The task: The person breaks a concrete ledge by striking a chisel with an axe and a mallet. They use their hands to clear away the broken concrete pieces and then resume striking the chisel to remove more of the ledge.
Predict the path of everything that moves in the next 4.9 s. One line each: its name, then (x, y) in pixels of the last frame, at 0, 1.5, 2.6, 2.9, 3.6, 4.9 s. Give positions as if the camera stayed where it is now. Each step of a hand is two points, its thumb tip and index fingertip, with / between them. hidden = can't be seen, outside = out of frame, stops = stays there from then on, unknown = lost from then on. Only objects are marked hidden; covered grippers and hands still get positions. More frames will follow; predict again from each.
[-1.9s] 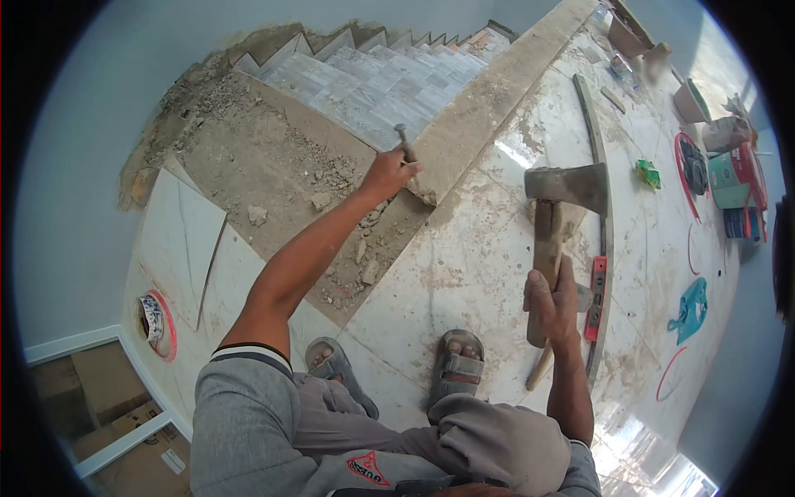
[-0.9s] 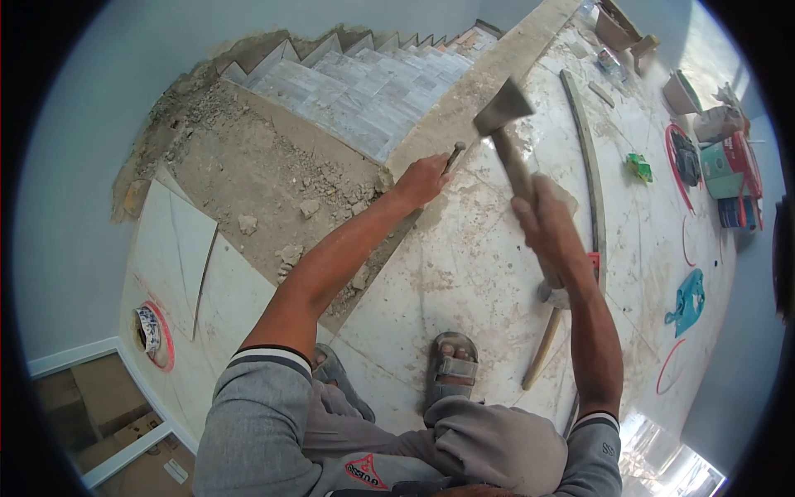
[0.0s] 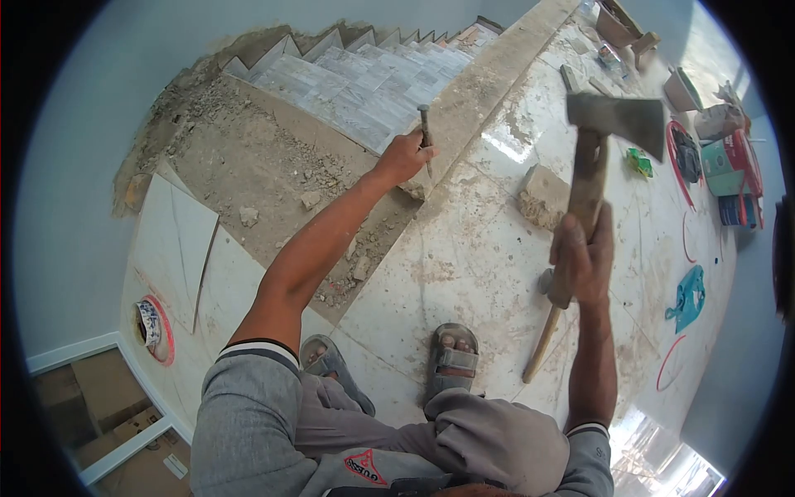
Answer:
axe with wooden handle: (590, 168) (585, 110) (469, 158) (667, 111) (468, 153) (479, 158)
steel chisel: (427, 139) (431, 154) (431, 158) stops
left hand: (435, 149)/(425, 144) (442, 162)/(430, 153) (440, 168)/(428, 160) (441, 162)/(429, 154) (441, 157)/(430, 148) (441, 165)/(433, 157)
right hand: (570, 215)/(573, 202) (539, 172)/(541, 168) (481, 196)/(491, 184) (608, 116)/(599, 110) (489, 190)/(502, 177) (491, 201)/(504, 197)

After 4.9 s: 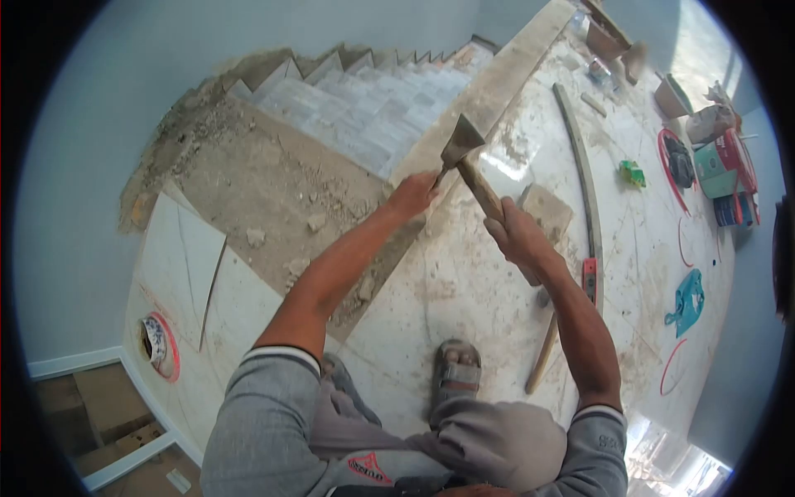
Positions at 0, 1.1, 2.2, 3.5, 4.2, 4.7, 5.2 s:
axe with wooden handle: (477, 181) (590, 114) (495, 176) (630, 132) (498, 173) (504, 166) (533, 146)
right hand: (489, 221)/(501, 218) (561, 175)/(558, 180) (501, 209)/(509, 201) (570, 164)/(566, 156) (509, 218)/(519, 214) (507, 212)/(518, 215) (514, 189)/(519, 192)

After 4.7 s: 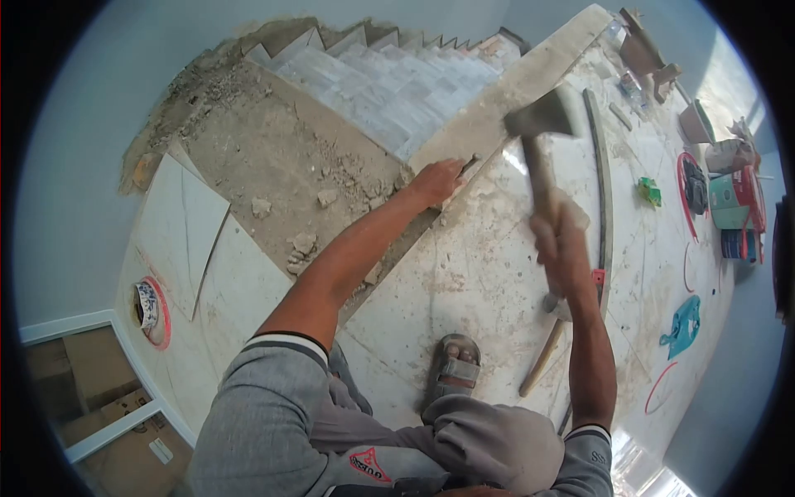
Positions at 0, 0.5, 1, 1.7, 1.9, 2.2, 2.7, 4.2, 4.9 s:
axe with wooden handle: (539, 168) (573, 154) (511, 187) (535, 272) (541, 287) (518, 288) (515, 284) (559, 294) (557, 294)
steel chisel: (461, 170) (462, 171) (462, 173) (428, 198) (413, 182) (420, 170) (453, 175) (484, 224) (487, 224)
left hand: (466, 177)/(462, 161) (464, 183)/(460, 170) (467, 185)/(463, 170) (444, 194)/(431, 205) (423, 164)/(418, 179) (424, 127)/(426, 147) (482, 166)/(476, 174) (506, 243)/(498, 237) (502, 239)/(496, 234)
right hand: (536, 216)/(545, 220) (549, 194)/(551, 197) (518, 225)/(521, 226) (522, 301)/(523, 304) (528, 311)/(528, 312) (506, 315)/(506, 319) (503, 312)/(503, 313) (538, 299)/(538, 299) (533, 305)/(536, 302)

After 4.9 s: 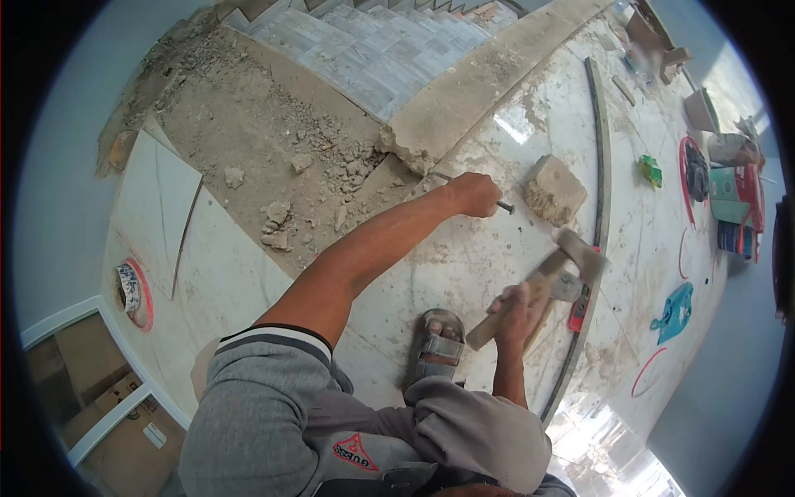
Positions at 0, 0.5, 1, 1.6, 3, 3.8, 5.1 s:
axe with wooden handle: (549, 273) (516, 254) (538, 264) (528, 266) (628, 116) (686, 125) (707, 102)
steel chisel: (475, 191) (471, 187) (445, 126) (411, 105) (417, 112) (424, 116) (427, 122)
left hand: (490, 209)/(484, 203) (488, 204)/(485, 196) (470, 109)/(458, 131) (429, 80)/(423, 105) (436, 102)/(424, 123) (446, 113)/(428, 130) (447, 119)/(428, 133)
right hand: (522, 284)/(525, 280) (495, 270)/(495, 270) (517, 280)/(518, 278) (508, 281)/(511, 280) (579, 188)/(586, 158) (607, 132)/(581, 122) (622, 134)/(613, 116)

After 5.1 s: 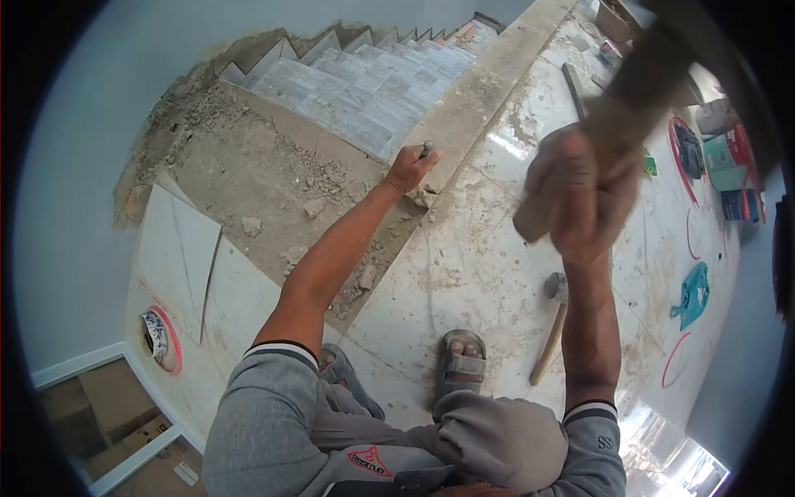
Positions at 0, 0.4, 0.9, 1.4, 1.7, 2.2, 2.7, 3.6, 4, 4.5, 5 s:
axe with wooden handle: (646, 87) (553, 103) (592, 90) (694, 145) (468, 142) (490, 110) (536, 86) (472, 134) (454, 177) (460, 155) (473, 152)
right hand: (571, 144)/(565, 128) (518, 183)/(533, 175) (529, 162)/(530, 158) (576, 172)/(572, 152) (477, 201)/(493, 189) (494, 188)/(512, 175) (510, 174)/(529, 169) (480, 202)/(496, 198) (469, 221)/(481, 213) (469, 210)/(484, 202) (475, 203)/(483, 200)

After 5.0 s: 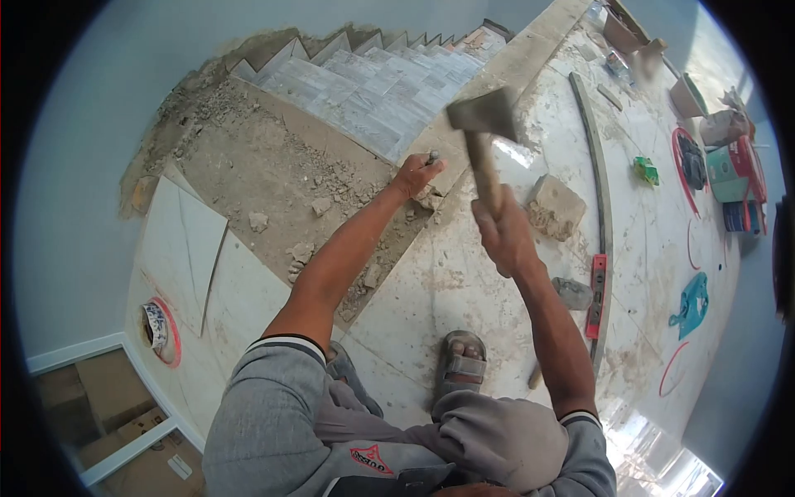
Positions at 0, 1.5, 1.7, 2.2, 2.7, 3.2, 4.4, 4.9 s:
axe with wooden handle: (481, 155) (519, 231) (508, 262) (490, 251) (413, 190) (421, 187) (441, 198) (418, 185)
steel chisel: (429, 164) (361, 182) (365, 160) (386, 153) (390, 179) (396, 180) (388, 173) (400, 172)
left hand: (443, 164)/(429, 176) (373, 173)/(363, 192) (375, 145)/(368, 165) (400, 145)/(396, 161) (404, 178)/(409, 171) (403, 181)/(404, 175) (398, 173)/(399, 174) (405, 175)/(407, 166)
right hand: (482, 204)/(490, 202) (510, 269)/(515, 271) (496, 294)/(500, 298) (478, 286)/(487, 275) (443, 227)/(447, 206) (441, 236)/(447, 210) (446, 242)/(458, 230) (431, 222)/(445, 208)

